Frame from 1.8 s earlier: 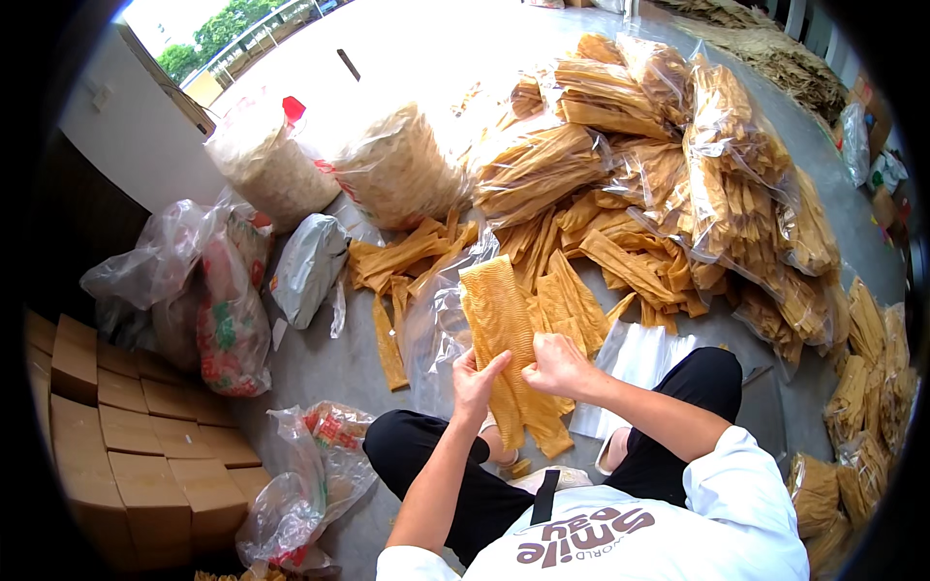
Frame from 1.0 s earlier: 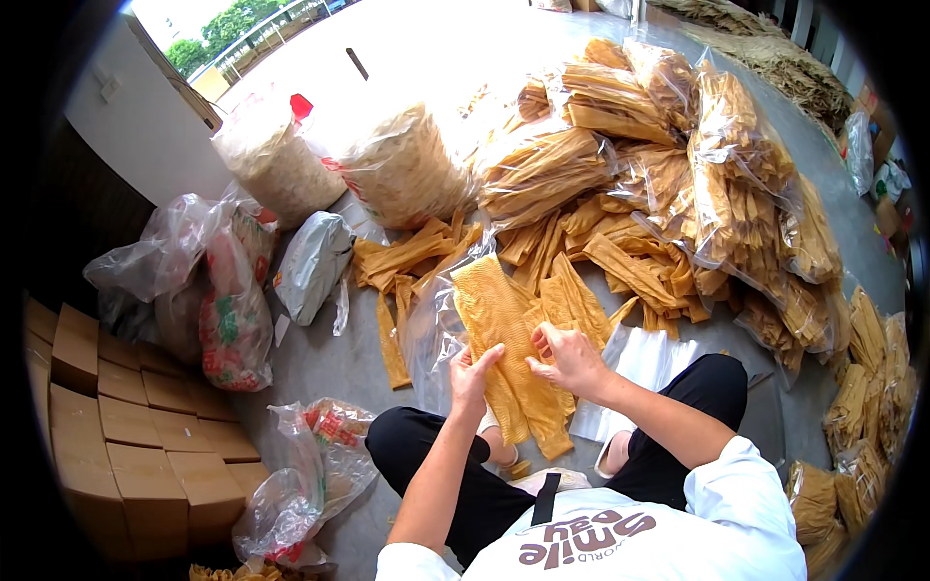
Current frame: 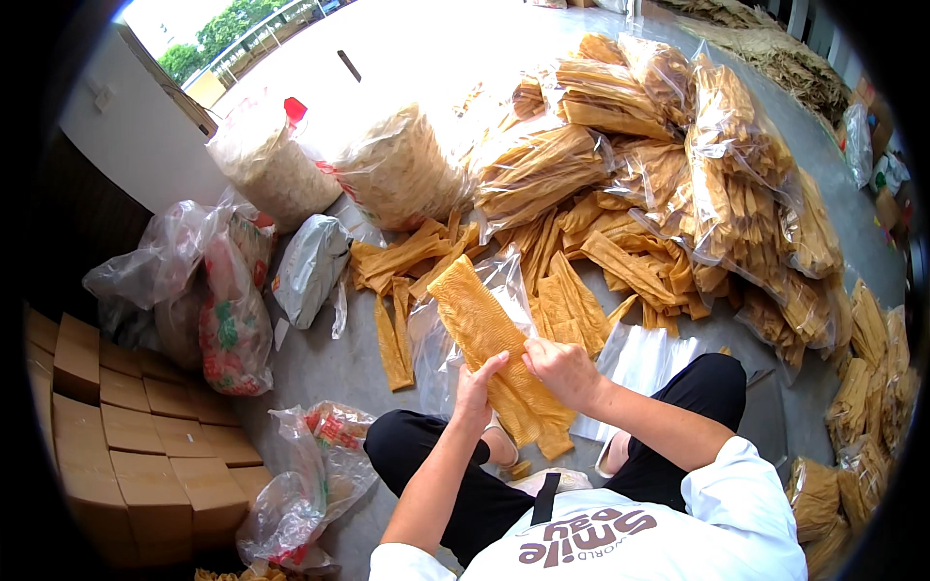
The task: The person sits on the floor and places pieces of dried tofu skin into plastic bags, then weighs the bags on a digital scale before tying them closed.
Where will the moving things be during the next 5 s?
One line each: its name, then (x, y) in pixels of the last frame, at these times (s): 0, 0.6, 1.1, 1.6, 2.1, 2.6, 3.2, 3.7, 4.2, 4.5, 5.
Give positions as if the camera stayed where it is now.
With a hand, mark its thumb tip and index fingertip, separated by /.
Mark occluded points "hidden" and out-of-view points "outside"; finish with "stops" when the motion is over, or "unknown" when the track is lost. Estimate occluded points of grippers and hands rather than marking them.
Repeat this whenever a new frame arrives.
wide dried tofu skin sheet: (496, 343) (489, 340) (492, 344) (498, 346) (498, 347) (486, 340) (498, 345) (500, 347) (494, 345) (490, 343) (479, 360)
clear plastic bag: (442, 334) (435, 336) (439, 337) (441, 334) (440, 330) (433, 333) (439, 324) (438, 328) (432, 332) (437, 337) (475, 303)
left hand: (504, 355)/(503, 344) (499, 357)/(498, 339) (496, 360)/(499, 343) (493, 361)/(505, 349) (492, 366)/(506, 351) (482, 354)/(495, 341) (503, 358)/(502, 344) (505, 358)/(504, 346) (486, 351)/(501, 345) (482, 351)/(497, 340) (478, 371)/(474, 346)
right hand: (533, 356)/(535, 352) (526, 355)/(530, 348) (530, 360)/(527, 349) (535, 369)/(529, 357) (534, 377)/(531, 362) (531, 341)/(537, 333) (525, 359)/(535, 350) (541, 364)/(541, 361) (533, 355)/(533, 346) (536, 337)/(535, 336) (602, 300)/(593, 283)

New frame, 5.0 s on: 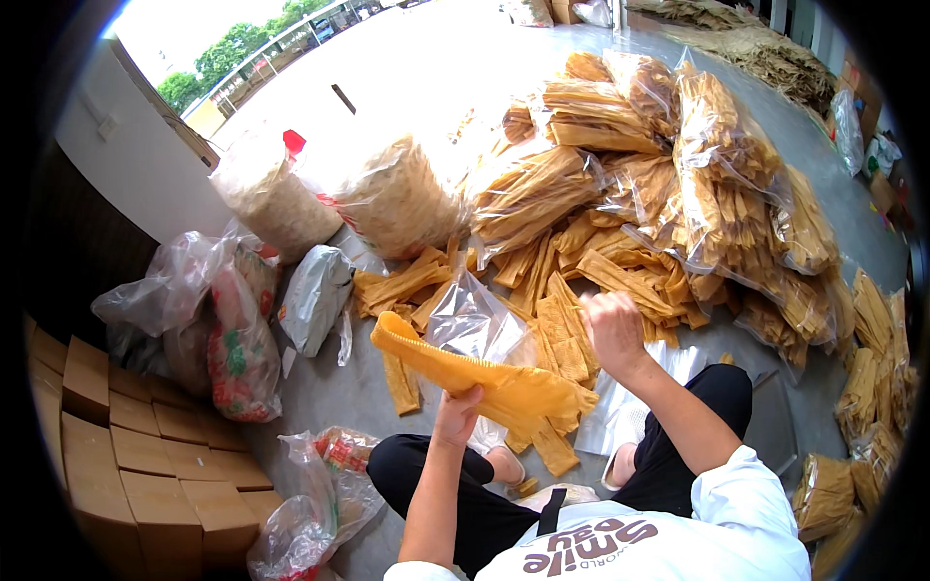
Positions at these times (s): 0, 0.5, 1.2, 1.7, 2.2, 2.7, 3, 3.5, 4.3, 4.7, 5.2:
wide dried tofu skin sheet: (480, 381) (485, 361) (476, 375) (481, 398) (510, 343) (515, 348) (504, 336) (515, 338) (481, 328) (472, 329) (510, 336)
clear plastic bag: (474, 327) (444, 370) (481, 330) (484, 347) (464, 376) (459, 379) (459, 378) (464, 373) (497, 412) (506, 416) (466, 383)
left hand: (478, 391)/(474, 367) (492, 381)/(488, 362) (472, 388)/(479, 364) (475, 410)/(488, 385) (526, 384)/(490, 362) (543, 399)/(521, 362) (521, 401)/(517, 358) (519, 408)/(520, 363) (482, 390)/(497, 352) (461, 399)/(484, 351) (479, 400)/(510, 369)
right hand: (595, 317)/(586, 301) (531, 382)/(536, 376) (528, 387)/(530, 387) (531, 407)/(529, 415) (547, 374)/(551, 363) (528, 380)/(533, 386) (519, 376)/(516, 382) (525, 390)/(526, 385) (523, 408)/(512, 401) (622, 328)/(611, 318) (517, 391)/(516, 384)

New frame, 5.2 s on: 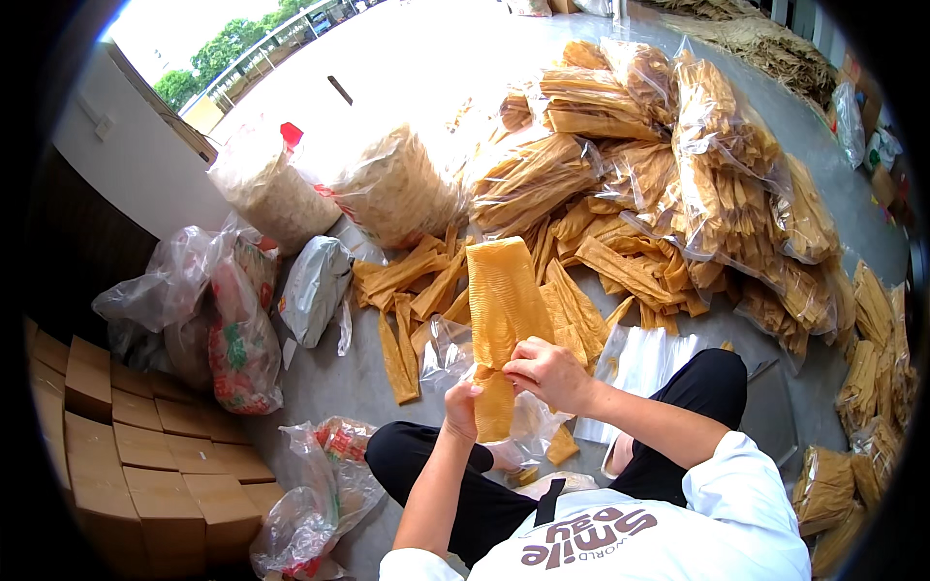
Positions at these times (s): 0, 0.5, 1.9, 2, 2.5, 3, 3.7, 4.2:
wide dried tofu skin sheet: (506, 322) (511, 321) (516, 328) (517, 328) (524, 331) (512, 323) (522, 345) (572, 337)
clear plastic bag: (462, 370) (457, 365) (457, 371) (458, 371) (458, 371) (458, 365) (463, 381) (444, 392)
left hand: (476, 387)/(507, 355) (477, 387)/(510, 357) (494, 391)/(513, 360) (494, 392)/(514, 361) (497, 398)/(520, 370) (497, 391)/(523, 359) (516, 392)/(522, 366) (423, 367)/(423, 340)
right hand: (513, 378)/(512, 370) (515, 381)/(513, 373) (527, 387)/(510, 371) (526, 387)/(510, 374) (530, 387)/(528, 381) (530, 360)/(531, 356) (535, 343)/(530, 325) (572, 331)/(575, 327)

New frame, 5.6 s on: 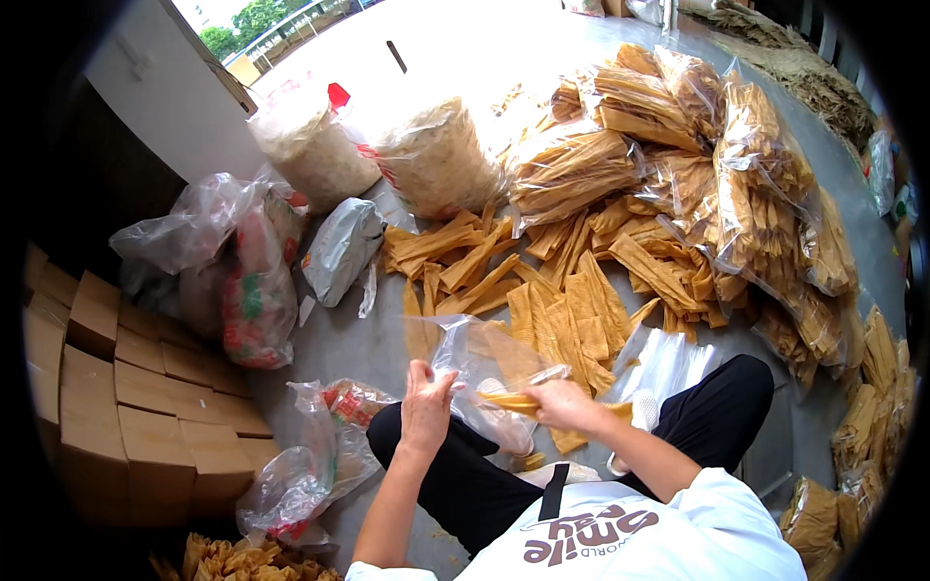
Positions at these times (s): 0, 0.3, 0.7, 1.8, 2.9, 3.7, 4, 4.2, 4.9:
wide dried tofu skin sheet: (530, 404) (521, 396) (528, 398) (553, 385) (510, 335) (508, 346) (510, 342) (507, 320) hidden
clear plastic bag: (482, 370) (473, 362) (469, 353) (494, 345) (486, 336) (485, 340) (489, 335) (485, 326) (477, 333)
pair of long folded tofu skin strips: hidden hidden hidden (578, 339) (568, 332) (610, 282) (629, 259) (624, 259) (520, 325)
left hand: (450, 390)/(455, 371) (434, 401)/(426, 369) (452, 389)/(446, 348) (473, 368)/(471, 319) (433, 339)/(446, 326) (441, 333)/(451, 310) (445, 331)/(447, 299) (452, 331)/(448, 293) (465, 344)/(468, 293)
right hand: (541, 409)/(526, 397) (533, 410)/(525, 393) (534, 399)/(521, 382) (486, 374)/(483, 360) (558, 386)/(582, 355) (628, 298)/(629, 289) (649, 275)/(648, 266) (648, 270)/(645, 260) (552, 356)/(539, 343)

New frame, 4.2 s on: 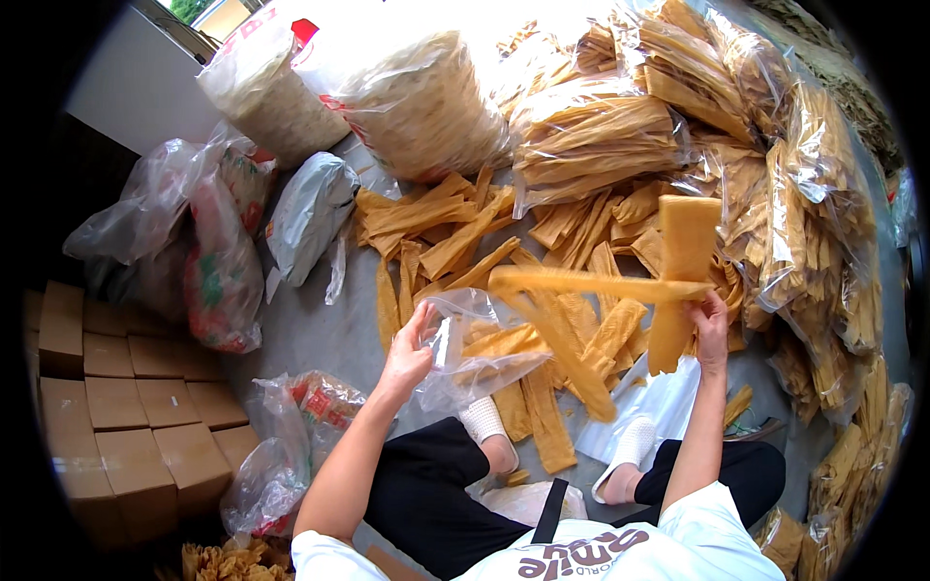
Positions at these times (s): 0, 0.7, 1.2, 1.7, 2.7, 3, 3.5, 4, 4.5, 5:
clear plastic bag: (472, 349) (462, 362) (475, 364) (477, 354) (474, 356) (476, 354) (470, 352) (466, 360) (453, 364) (418, 357)
pair of long folded tofu skin strips: (661, 288) (517, 364) (528, 366) (526, 340) hidden hidden hidden hidden hidden hidden
folded dried tofu skin strips: (613, 334) (613, 334) (613, 334) (598, 330) (547, 336) (576, 300) (568, 270) hidden hidden hidden
long dried tofu skin strip: (677, 283) (677, 283) (677, 283) (677, 283) (677, 283) (677, 283) (655, 291) (529, 340) (499, 362) (464, 344)
flat folded tofu skin piece: hidden (577, 312) (577, 312) (577, 312) (577, 312) (577, 312) (577, 312) (577, 312) (577, 312) (564, 348)
left hand: (430, 357)/(428, 300) (446, 376)/(452, 306) (443, 385)/(479, 329) (441, 387)/(475, 333) (445, 371)/(471, 317) (443, 379)/(476, 327) (445, 378)/(467, 322) (447, 368)/(446, 312) (445, 380)/(461, 330) (363, 350)/(378, 340)
right hand: (685, 301)/(684, 287) (551, 382)/(537, 366) (500, 365)/(487, 356) (578, 354)/(609, 331) (574, 345)/(566, 340) (546, 334)/(540, 313) (669, 330)/(674, 306) (543, 344)/(538, 340) (522, 404)/(525, 395) (572, 345)/(594, 324)

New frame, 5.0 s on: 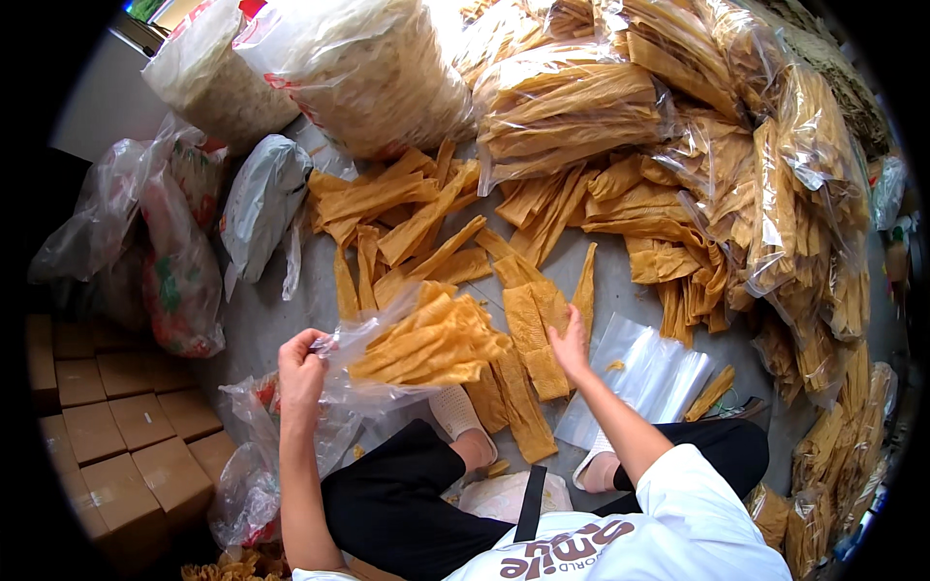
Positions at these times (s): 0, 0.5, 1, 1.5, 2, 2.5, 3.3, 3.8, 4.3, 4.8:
clear plastic bag: (381, 360) (367, 350) (373, 354) (363, 352) (369, 361) (364, 382) (363, 414) (379, 420) (378, 402) (364, 382)
flat folded tofu skin piece: (539, 337) (542, 345) (571, 312) (565, 318) stops
long folded tofu skin piece: (522, 407) (522, 407) (522, 407) (518, 405) (529, 371) (528, 444) (369, 397) (372, 434) (418, 405) (367, 416)
left hand: (321, 358)/(336, 346) (339, 356)/(342, 350) (349, 357)/(344, 354) (335, 346)/(333, 349) (346, 343)/(341, 349) (364, 335)/(365, 359) (357, 360)/(365, 384) (378, 363)/(383, 385) (358, 349)/(367, 372) (299, 339)/(309, 346)
right hand: (547, 330)/(569, 307) (543, 374)/(570, 348) (585, 337)/(599, 315) (511, 388)/(516, 362) (543, 366)/(549, 355) (582, 324)/(593, 303) (416, 405)/(414, 372) (430, 382)/(431, 360) (436, 365)/(443, 350) (538, 406)/(539, 393)

